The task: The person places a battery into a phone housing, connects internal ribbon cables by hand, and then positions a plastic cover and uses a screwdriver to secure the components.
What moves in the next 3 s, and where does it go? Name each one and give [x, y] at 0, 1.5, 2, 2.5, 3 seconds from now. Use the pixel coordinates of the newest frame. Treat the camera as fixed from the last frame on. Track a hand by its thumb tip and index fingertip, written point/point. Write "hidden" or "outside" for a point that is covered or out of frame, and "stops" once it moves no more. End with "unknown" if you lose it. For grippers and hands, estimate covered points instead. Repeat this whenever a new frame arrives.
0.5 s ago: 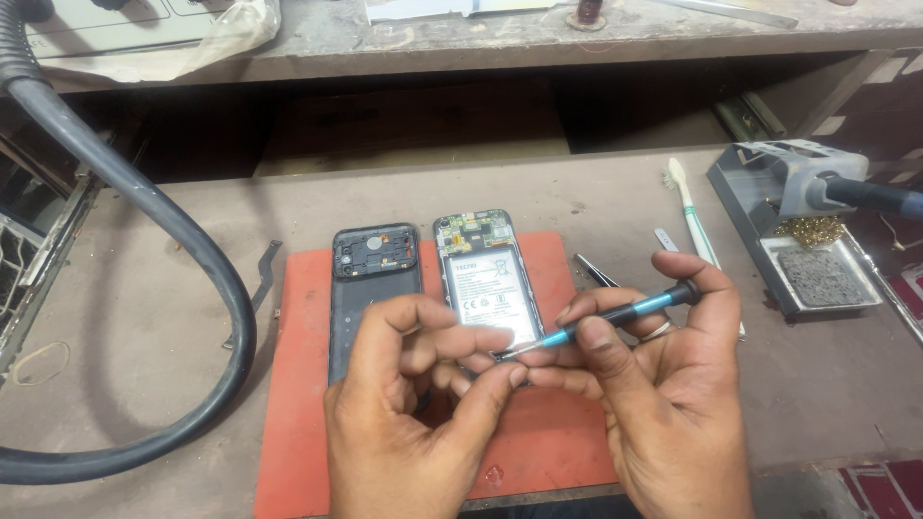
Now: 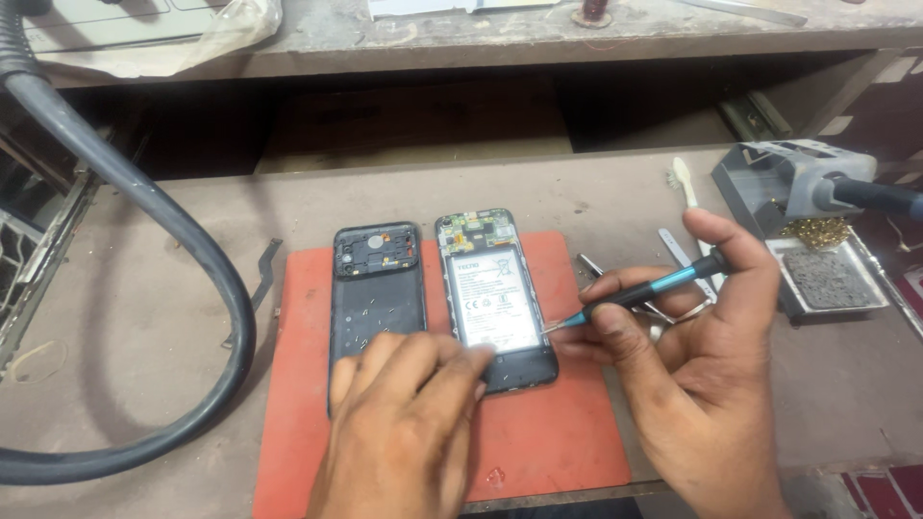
blue and black precision screwdriver: [640, 293] [610, 312] stops
left hand: [470, 391]/[483, 351] [471, 385]/[480, 372] [495, 433]/[505, 416] [487, 430]/[492, 404] [484, 361]/[477, 349]
right hand: [605, 311]/[681, 218] [578, 339]/[643, 235] [576, 340]/[642, 234] [574, 338]/[643, 230] [577, 343]/[643, 237]

